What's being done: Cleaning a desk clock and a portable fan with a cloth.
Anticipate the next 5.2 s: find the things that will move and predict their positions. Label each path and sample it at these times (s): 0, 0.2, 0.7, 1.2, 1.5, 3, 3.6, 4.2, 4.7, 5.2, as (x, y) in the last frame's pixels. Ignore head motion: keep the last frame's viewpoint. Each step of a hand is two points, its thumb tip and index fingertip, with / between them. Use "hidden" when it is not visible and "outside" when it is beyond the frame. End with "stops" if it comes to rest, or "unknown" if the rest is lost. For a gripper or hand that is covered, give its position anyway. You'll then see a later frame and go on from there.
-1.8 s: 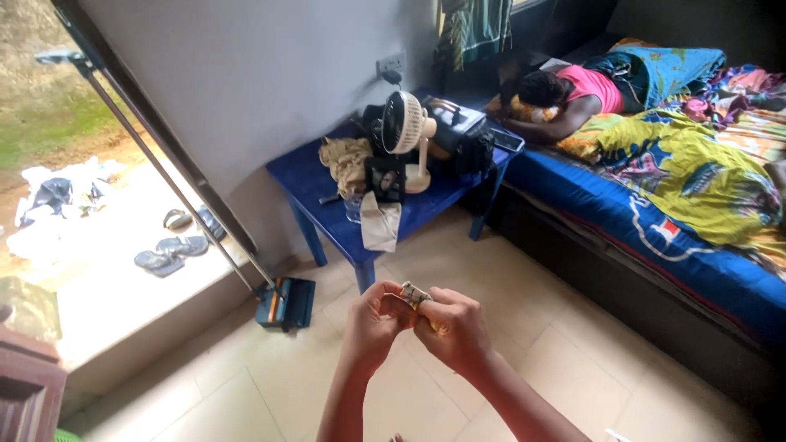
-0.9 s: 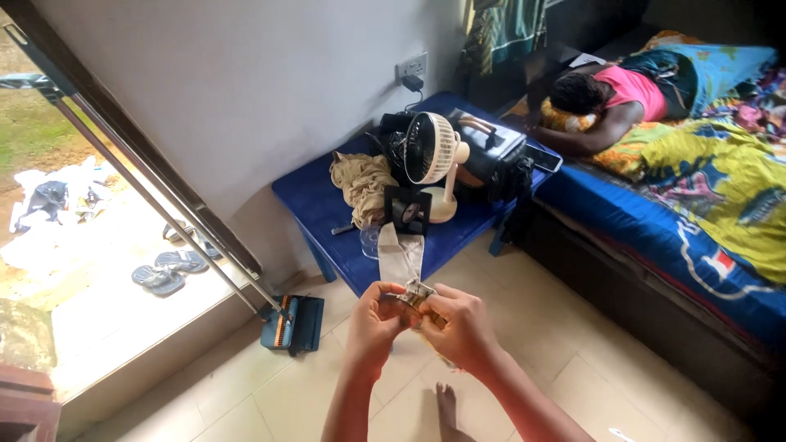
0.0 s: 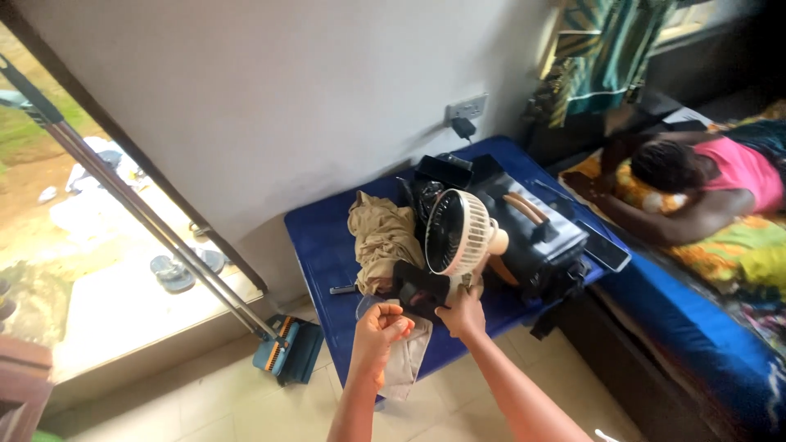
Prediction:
black square desk clock: (420, 292) (422, 290) (432, 300) (426, 325) (386, 360) (352, 363) (348, 372) (308, 378) (352, 359) (335, 380)
yellow patterned cloth: (468, 290) (467, 289) (459, 296) (472, 340) (452, 369) (388, 351) (389, 345) (373, 340) (304, 353) (361, 301)
left hand: (404, 321)/(402, 311) (399, 322)/(397, 313) (387, 314)/(388, 311) (414, 349)/(387, 299) (395, 379)/(390, 324) (372, 370)/(383, 317) (360, 380)/(366, 322) (331, 367)/(335, 311) (356, 364)/(352, 317) (360, 374)/(362, 328)
right hand: (437, 310)/(456, 292) (430, 306)/(445, 273) (447, 316)/(454, 296) (459, 339)/(466, 319) (444, 362)/(439, 337) (398, 346)/(397, 299) (391, 370)/(387, 333) (381, 360)/(373, 325) (318, 371)/(292, 341) (357, 307)/(362, 298)

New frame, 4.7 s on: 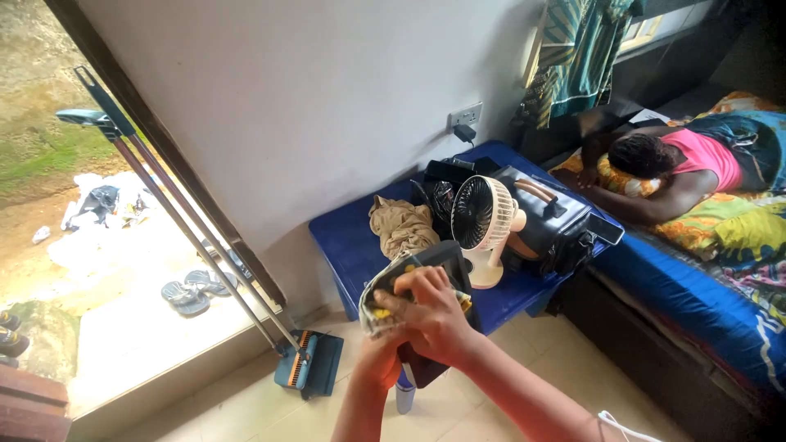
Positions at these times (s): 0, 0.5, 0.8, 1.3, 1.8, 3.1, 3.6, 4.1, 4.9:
black square desk clock: (427, 307) (420, 321) (429, 321) (419, 317) (399, 302) (398, 278) (401, 281) (398, 286) (402, 291)
yellow patterned cloth: (387, 307) (423, 265) (395, 294) (434, 259) (440, 303) (459, 305) (420, 345) (436, 347) (421, 318)
left hand: (414, 330)/(402, 295) (420, 336)/(415, 300) (428, 337)/(420, 311) (403, 335)/(399, 295) (382, 327)/(373, 286) (368, 303)/(365, 282) (398, 299)/(392, 287) (394, 321)/(381, 278) (399, 325)/(387, 280)
right hand: (398, 322)/(378, 296) (421, 271)/(424, 263) (408, 303)/(395, 284) (443, 268)/(434, 240) (443, 297)/(439, 288) (454, 311)/(456, 271) (427, 346)/(431, 303) (434, 344)/(439, 323) (435, 327)/(418, 307)

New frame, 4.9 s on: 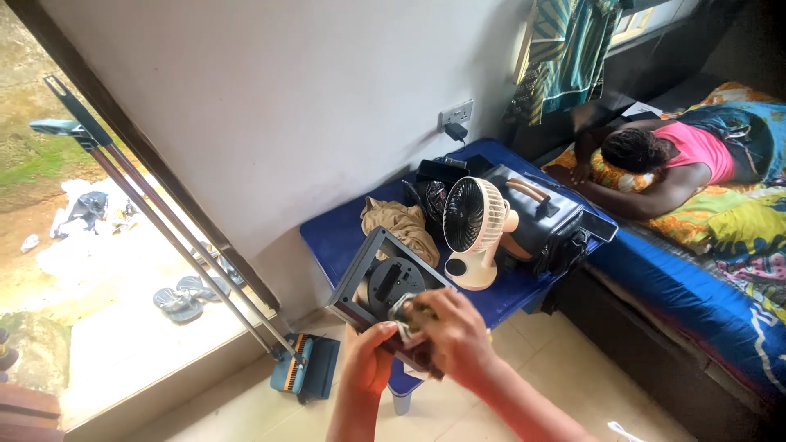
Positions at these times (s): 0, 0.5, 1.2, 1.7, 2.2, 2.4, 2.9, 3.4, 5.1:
black square desk clock: (393, 292) (392, 294) (395, 300) (396, 304) (397, 304) (396, 304) (393, 307) (391, 313) (415, 295)
yellow patterned cloth: (413, 319) (425, 311) (441, 282) (423, 286) (426, 291) (433, 277) (412, 287) (393, 287) (407, 306)
left hand: (390, 327)/(378, 280) (391, 329)/(379, 278) (392, 335)/(384, 290) (404, 338)/(397, 298) (406, 336)/(397, 301) (402, 335)/(394, 296) (403, 337)/(396, 302) (406, 343)/(402, 306) (388, 325)/(391, 295)
right hand: (426, 328)/(408, 308) (424, 327)/(411, 311) (456, 282)/(435, 260) (429, 292)/(412, 277) (424, 296)/(414, 281) (449, 285)/(432, 260) (420, 289)/(400, 280) (409, 297)/(384, 280) unknown

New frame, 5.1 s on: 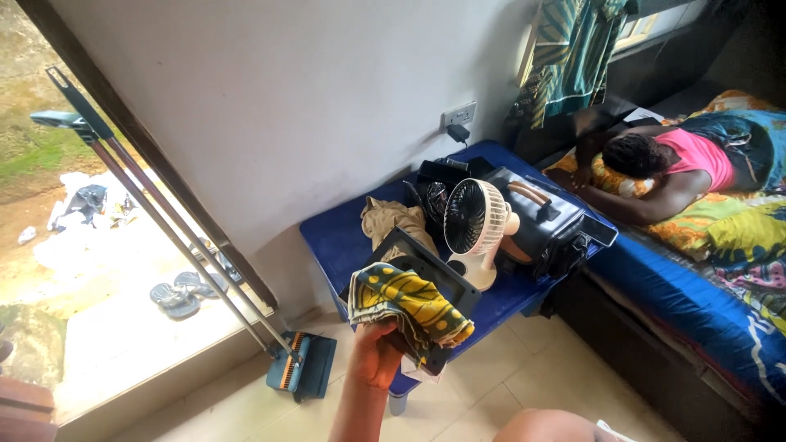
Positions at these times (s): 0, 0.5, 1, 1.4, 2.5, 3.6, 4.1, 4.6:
black square desk clock: (418, 292) (417, 291) (417, 289) (413, 287) (386, 295) (404, 312) (387, 301) (402, 313)
yellow patterned cloth: (409, 303) (409, 304) (408, 303) (387, 290) (413, 274) (420, 268) (440, 304) (414, 265)
left hand: (390, 322)/(393, 292) (392, 323)/(393, 293) (391, 324)/(393, 290) (393, 324)/(393, 292) (384, 328)/(377, 272) (393, 343)/(390, 301) (375, 336)/(373, 277) (383, 345)/(383, 282)

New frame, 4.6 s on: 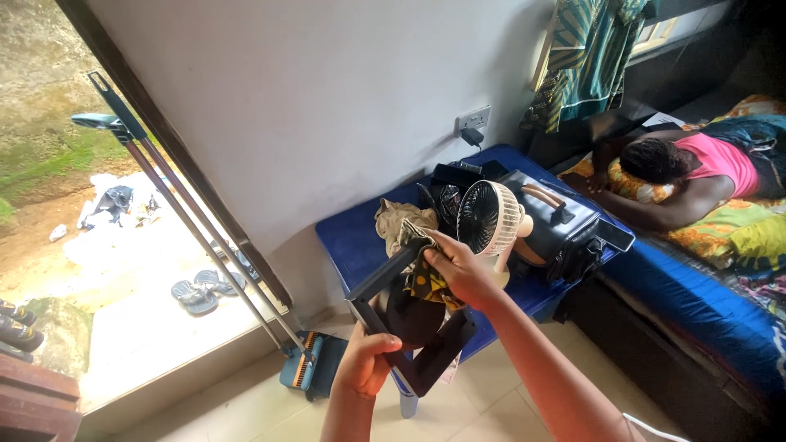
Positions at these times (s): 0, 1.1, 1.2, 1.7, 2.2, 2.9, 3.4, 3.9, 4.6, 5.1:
black square desk clock: (411, 314) (395, 274) (395, 272) (389, 284) (395, 285) (368, 285) (377, 286) (367, 287) (374, 291) (383, 299)
yellow patterned cloth: (425, 268) (444, 293) (439, 291) (412, 328) (418, 343) (467, 318) (445, 308) (412, 343) (427, 302) (437, 304)
left hand: (393, 344)/(394, 283) (375, 304)/(364, 277) (386, 298)/(370, 278) (376, 306)/(388, 292) (381, 325)/(379, 287) (353, 327)/(360, 273) (355, 317)/(371, 282) (355, 331)/(350, 281) (362, 338)/(350, 273) (369, 343)/(362, 279)
right hand: (426, 253)/(420, 235) (434, 299)/(445, 270) (432, 306)/(444, 272) (409, 352)/(398, 331) (427, 355)/(423, 338) (487, 286)/(483, 284) (446, 303)/(454, 269) (408, 374)/(416, 345) (447, 328)/(433, 297) (438, 320)/(433, 300)

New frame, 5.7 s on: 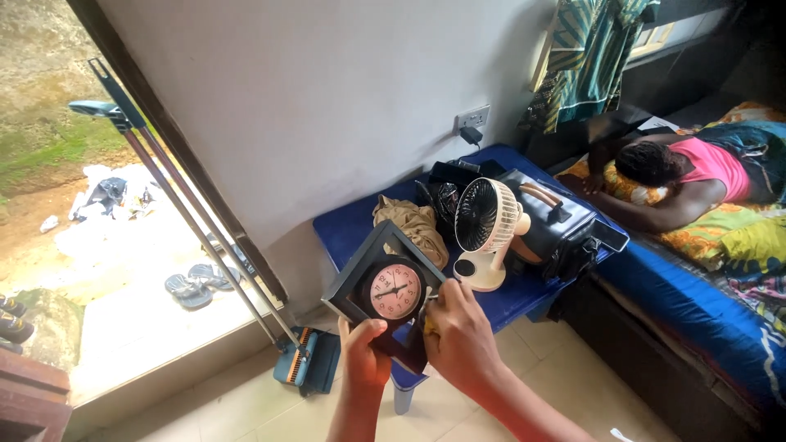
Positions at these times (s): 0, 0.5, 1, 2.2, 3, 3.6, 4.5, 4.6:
black square desk clock: (392, 293) (401, 297) (397, 296) (412, 306) (410, 312) (400, 307) (393, 311) (392, 309)
yellow patterned cloth: (432, 314) (444, 324) (434, 309) (450, 318) (457, 332) (442, 336) (441, 355) (440, 355)
left hand: (378, 328)/(377, 285) (388, 336)/(371, 266) (389, 334)/(374, 267) (408, 339)/(395, 269) (402, 353)/(395, 274) (386, 347)/(371, 265) (372, 348)/(360, 270) (372, 348)/(358, 270)
right hand: (435, 329)/(435, 323) (414, 360)/(409, 352) (435, 302)/(434, 269) (451, 298)/(449, 277) (433, 313)/(430, 277) (432, 316)/(443, 294) (435, 341)/(430, 284) (433, 343)/(432, 287)

